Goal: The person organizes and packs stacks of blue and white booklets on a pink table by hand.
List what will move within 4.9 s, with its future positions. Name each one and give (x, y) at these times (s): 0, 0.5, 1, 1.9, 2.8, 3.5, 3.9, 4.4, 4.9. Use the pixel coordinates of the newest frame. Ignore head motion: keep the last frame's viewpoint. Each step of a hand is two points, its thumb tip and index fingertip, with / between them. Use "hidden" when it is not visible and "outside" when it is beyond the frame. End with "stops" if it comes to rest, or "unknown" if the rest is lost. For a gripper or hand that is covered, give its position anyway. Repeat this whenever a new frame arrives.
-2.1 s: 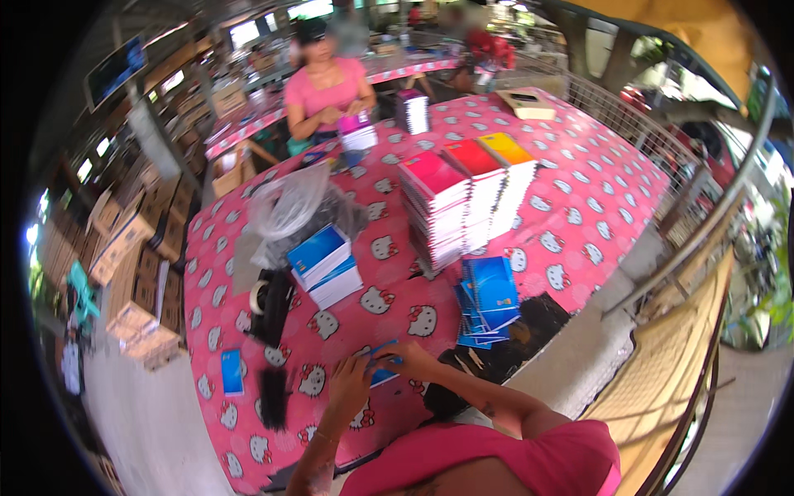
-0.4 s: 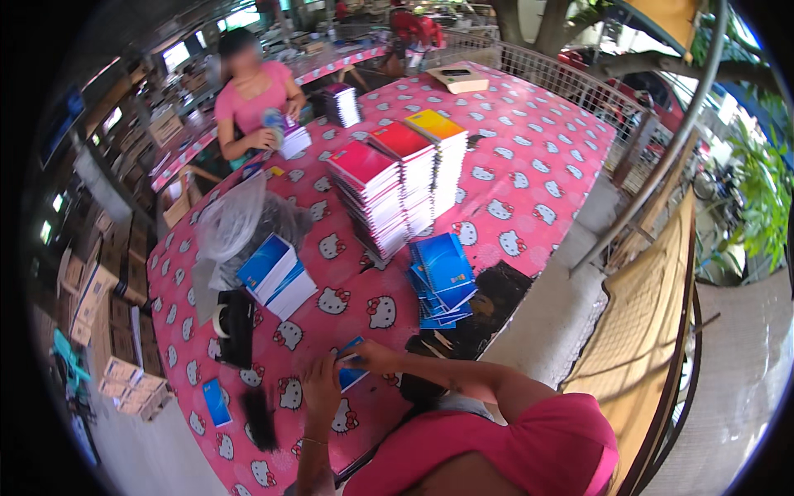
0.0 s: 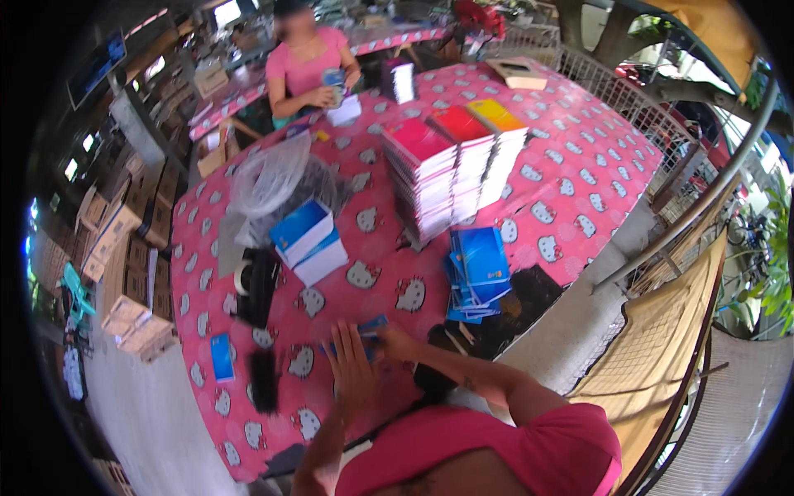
small blue spiral notebook: (356, 335) (348, 340) (355, 343) (355, 312) (467, 262) stops
small blue booklet: (372, 343) (372, 343) (372, 343) (372, 343) (401, 391) (379, 343) (368, 335) stops
black spiral binding coil: hidden hidden hidden hidden hidden hidden (273, 362) (316, 356) (314, 350)
left hand: (387, 357)/(355, 331) (376, 357)/(357, 334) (366, 342)/(362, 334) (359, 323)/(354, 313) (411, 420)/(396, 386) (283, 356)/(277, 355) (279, 357)/(273, 351) (329, 350)/(326, 343) (327, 342)/(325, 338)
right hand: (368, 347)/(356, 332) (367, 344)/(360, 333) (376, 343)/(366, 328) (374, 329)/(378, 302) (429, 405)/(400, 388) (389, 345)/(382, 336) (376, 337)/(368, 327) stops

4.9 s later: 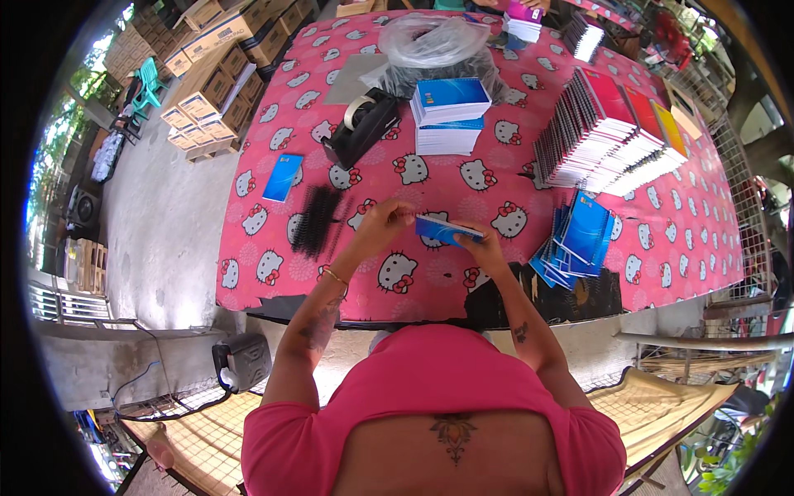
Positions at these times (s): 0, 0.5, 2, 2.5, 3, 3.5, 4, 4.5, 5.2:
small blue booklet: (448, 231) (457, 230) (466, 220) (468, 218) (452, 207) (452, 206) (450, 229) (454, 240) (466, 244)
black spiral binding coil: (391, 215) (401, 204) (438, 198) (448, 194) (449, 189) (458, 190) (438, 218) (433, 231) (451, 224)
left hand: (410, 215)/(409, 210) (443, 235)/(432, 194) (474, 234)/(455, 168) (477, 214)/(472, 169) (486, 262)/(469, 193) (494, 279)/(490, 216) (461, 235)/(461, 223) (462, 244)/(462, 235) (474, 238)/(480, 230)
right hand: (455, 237)/(451, 224) (465, 231)/(463, 216) (466, 223)/(485, 172) (467, 223)/(493, 170) (467, 221)/(495, 165) (473, 219)/(509, 159) (453, 238)/(476, 186) (475, 249)/(471, 233) (493, 245)/(496, 232)

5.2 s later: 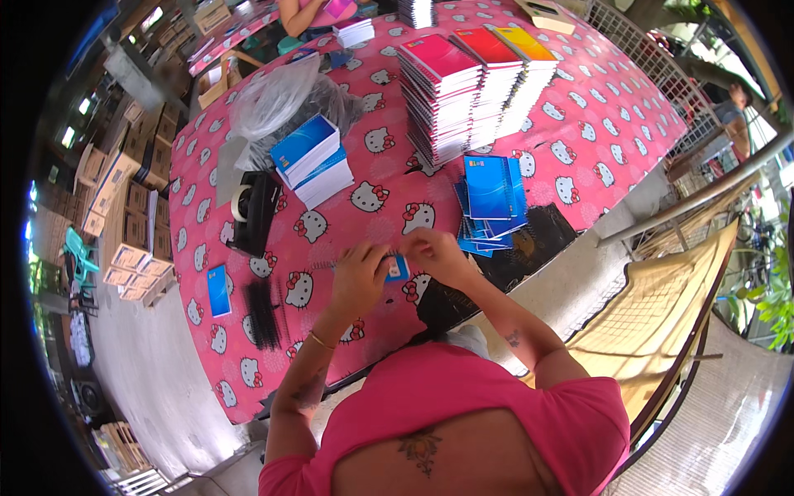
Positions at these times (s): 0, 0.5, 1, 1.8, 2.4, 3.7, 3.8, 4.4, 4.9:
small blue booklet: (386, 268) (487, 189) (470, 196) hidden hidden hidden hidden hidden hidden
stack of blue spiral notebooks: (490, 205) (490, 205) (487, 211) (482, 262) (497, 279) (494, 278) (504, 277) (450, 204) (456, 201)
left hand: (387, 261)/(387, 251) (462, 214)/(473, 201) (465, 212)/(465, 203) (446, 214)/(459, 236) (484, 226)/(510, 244) (469, 221)/(491, 222) (483, 227)/(507, 237) (434, 207)/(433, 208) (450, 195)/(445, 199)
right hand: (407, 256)/(404, 243) (518, 177)/(510, 186) (485, 194)/(483, 193) (464, 299)/(528, 265) (463, 314)/(544, 288) (465, 312)/(537, 278) (479, 307)/(543, 272) (447, 185)/(444, 194) (459, 176)/(452, 195)

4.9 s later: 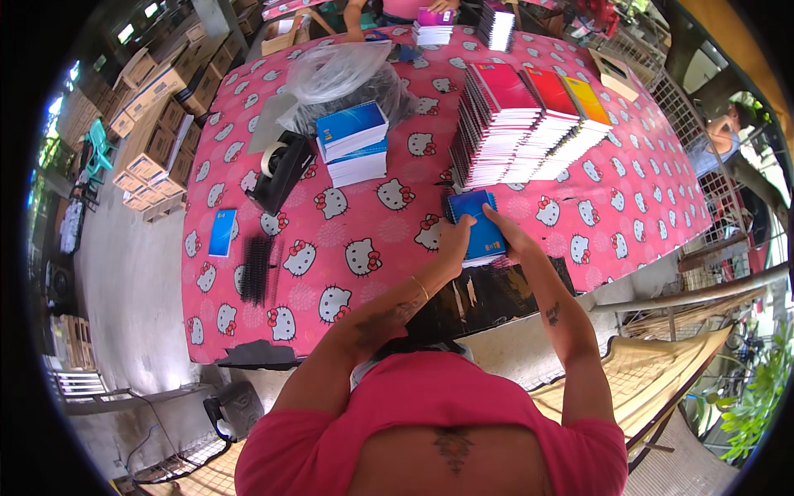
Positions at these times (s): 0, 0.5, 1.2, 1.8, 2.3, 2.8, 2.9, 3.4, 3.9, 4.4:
small blue booklet: (222, 232) (222, 232) (237, 224) (338, 262) (367, 257) (361, 252) (364, 254) (365, 260) (358, 263) (353, 267)
black spiral binding coil: hidden hidden hidden hidden hidden (281, 264) (279, 265) (301, 255) (303, 256) (308, 253)
left hand: (472, 219)/(466, 221) (241, 226)/(229, 223) (250, 239)/(235, 213) (325, 272)/(330, 251) (354, 264)/(346, 246) (293, 268)/(286, 256) (301, 260)/(296, 247) (318, 257)/(317, 247) (322, 263)/(318, 251) (323, 264)/(318, 242)
right hand: (487, 205)/(474, 219) (505, 196)/(508, 180) (364, 221)/(367, 206) (356, 260)/(354, 249) (374, 263)/(372, 252) (369, 257)/(366, 244) (371, 257)/(368, 242) (373, 264)/(368, 249) (365, 267)/(357, 251) (362, 269)/(351, 250)

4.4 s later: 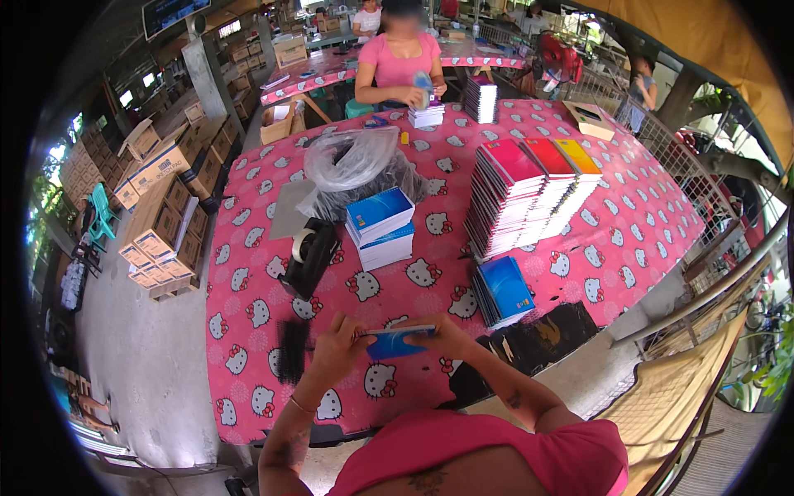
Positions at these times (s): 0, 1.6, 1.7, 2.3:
small blue booklet: (399, 341) (396, 316) (401, 314) (400, 307)
black spiral binding coil: (354, 332) (378, 306) (385, 303) (391, 295)
left hand: (369, 341)/(362, 321) (423, 343)/(401, 300) (424, 324)/(403, 277) (443, 352)/(427, 305)
right hand: (408, 342)/(396, 326) (412, 326)/(407, 287) (414, 326)/(408, 285) (414, 313)/(423, 262)

